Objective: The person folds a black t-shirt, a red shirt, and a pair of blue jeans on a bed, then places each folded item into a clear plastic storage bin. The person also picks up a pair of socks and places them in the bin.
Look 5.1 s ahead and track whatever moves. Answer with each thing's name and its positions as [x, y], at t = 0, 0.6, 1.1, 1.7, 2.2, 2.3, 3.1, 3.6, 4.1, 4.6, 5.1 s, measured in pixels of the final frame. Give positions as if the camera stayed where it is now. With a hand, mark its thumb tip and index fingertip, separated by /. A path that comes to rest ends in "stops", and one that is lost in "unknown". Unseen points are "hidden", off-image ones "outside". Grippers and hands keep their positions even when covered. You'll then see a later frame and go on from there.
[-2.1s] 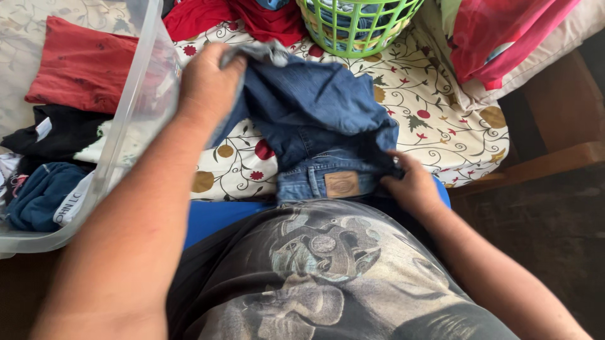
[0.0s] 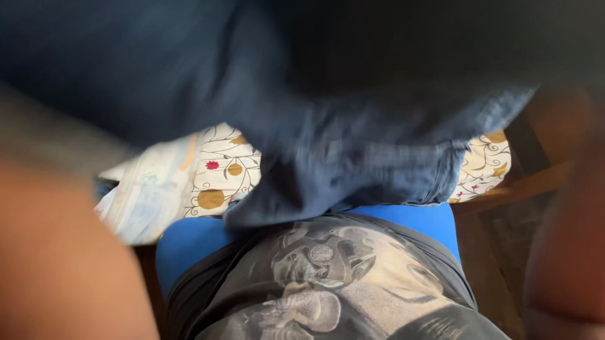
blue denim shorts: [302, 104] [320, 124] [324, 116] [325, 127] [336, 132] [334, 132] [339, 121] [333, 118] [334, 118] [336, 125] [335, 125]
left hand: outside [237, 174]/[225, 170] [230, 165]/[238, 142] [239, 208]/[238, 200] [232, 166]/[225, 171] [226, 165]/[223, 175] [243, 151]/[226, 130] [255, 221]/[255, 175] [232, 201]/[243, 189] [217, 220]/[222, 204] [223, 217]/[228, 194]

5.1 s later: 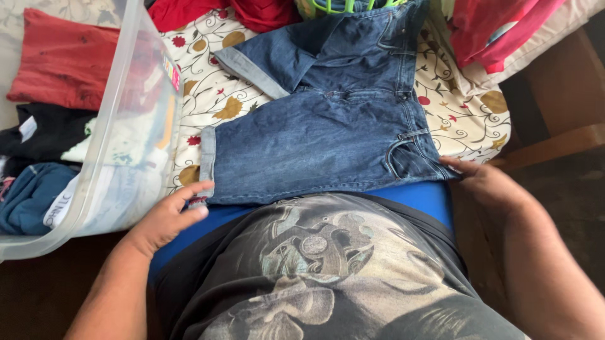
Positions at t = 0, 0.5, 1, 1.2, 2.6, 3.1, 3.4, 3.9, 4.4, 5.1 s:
blue denim shorts: [331, 106] [334, 100] [334, 100] [334, 100] [319, 100] [316, 103] [335, 101] [335, 108] [334, 115] [338, 111]
left hand: [207, 207]/[213, 181] [283, 162]/[282, 124] [283, 162]/[265, 127] [264, 156]/[244, 126] [210, 187]/[175, 156] [231, 220]/[235, 208] [215, 218]/[223, 199] [212, 210]/[211, 196] [212, 203]/[208, 191] [204, 195]/[203, 181]
right hand: [459, 183]/[440, 157] [327, 156]/[325, 123] [349, 141]/[357, 107] [375, 122]/[392, 93] [318, 159]/[309, 134] [304, 192]/[294, 183] [402, 184]/[392, 166] [413, 181]/[413, 166] [449, 201]/[426, 174] [450, 183]/[442, 171]

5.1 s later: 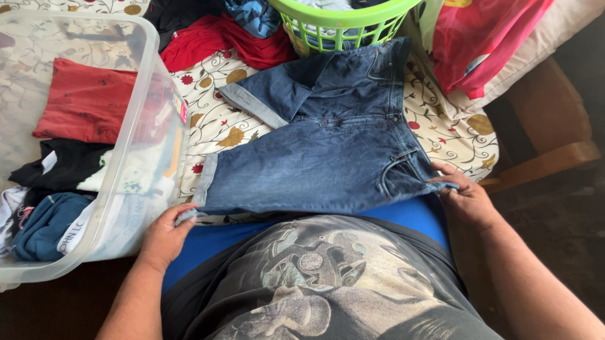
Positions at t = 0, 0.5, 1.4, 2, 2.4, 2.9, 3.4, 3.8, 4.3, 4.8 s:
left hand: [198, 220]/[197, 207] [204, 224]/[204, 209] [195, 219]/[190, 209] [181, 238]/[181, 227] [186, 240]/[186, 227] [189, 239]/[184, 225] [189, 238]/[183, 226] [188, 236]/[182, 224] [185, 232]/[182, 221] [189, 172]/[187, 175]
right hand: [438, 193]/[428, 181] [422, 188]/[412, 169] [428, 191]/[419, 176] [434, 199]/[426, 188] [434, 195]/[426, 186] [432, 200]/[425, 186] [429, 201]/[423, 188] [431, 199]/[423, 190] [432, 192]/[426, 183] [406, 130]/[413, 136]

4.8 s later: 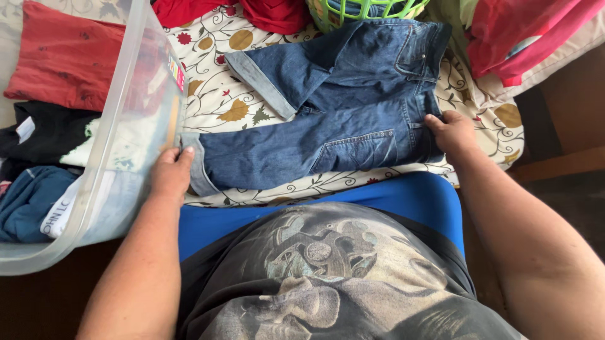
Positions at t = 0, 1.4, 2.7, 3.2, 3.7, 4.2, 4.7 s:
blue denim shorts: [331, 110] [332, 144] [338, 153] [333, 140] [330, 157] [323, 159] [325, 157]
left hand: [190, 148]/[188, 150] [169, 246]/[170, 228] [279, 122]/[271, 121] outside [207, 40]/[180, 23] [212, 144]/[198, 138] [218, 166]/[204, 144]
right hand: [427, 118]/[432, 124] [473, 217]/[464, 208] [389, 151]/[380, 133] [417, 122]/[445, 94] [431, 125]/[437, 113] [430, 141]/[438, 126] [433, 165]/[434, 140]

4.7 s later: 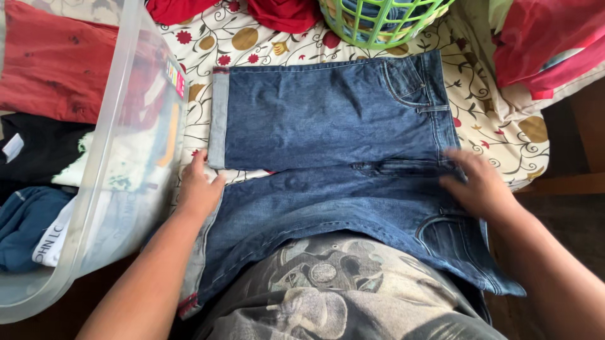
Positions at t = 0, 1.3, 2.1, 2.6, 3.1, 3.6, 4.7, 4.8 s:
blue denim shorts: [331, 170] [324, 128] [332, 114] [333, 122] [338, 132] [332, 133] stops
left hand: [219, 176]/[205, 152] [194, 98]/[185, 100] [216, 131]/[199, 113] [232, 157]/[195, 151] [230, 161]/[206, 150] [291, 182]/[283, 142] [305, 199]/[302, 155] [309, 183]/[305, 141]
right hand: [445, 184]/[447, 157] [450, 91]/[447, 95] [446, 91]/[458, 76] [437, 152]/[470, 138] [466, 140]/[477, 137] [379, 161]/[385, 126] [339, 164]/[343, 129] [339, 160]/[345, 125]

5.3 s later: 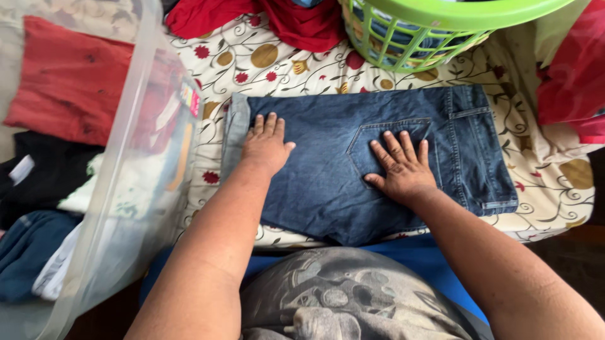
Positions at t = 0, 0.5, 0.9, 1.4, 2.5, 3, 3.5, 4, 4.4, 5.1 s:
blue denim shorts: [364, 159] [363, 168] [349, 174] [345, 169] [405, 174] [418, 166] [408, 160] [410, 161] [422, 165] [422, 165]
left hand: [294, 145]/[282, 116] [237, 177]/[225, 172] [215, 164]/[210, 162] [207, 172]/[216, 173] [387, 252]/[403, 212] [357, 254]/[364, 200] [365, 254]/[372, 210] [365, 254]/[371, 211] [383, 218]/[391, 178] [393, 174]/[385, 124]
right hand: [366, 179]/[374, 142] [337, 236]/[326, 203] [346, 244]/[331, 206] [353, 239]/[340, 199] [416, 188]/[409, 184] [455, 163]/[456, 146] [465, 168]/[472, 153] [465, 163]/[466, 147] [457, 164]/[481, 129] [411, 182]/[433, 148]

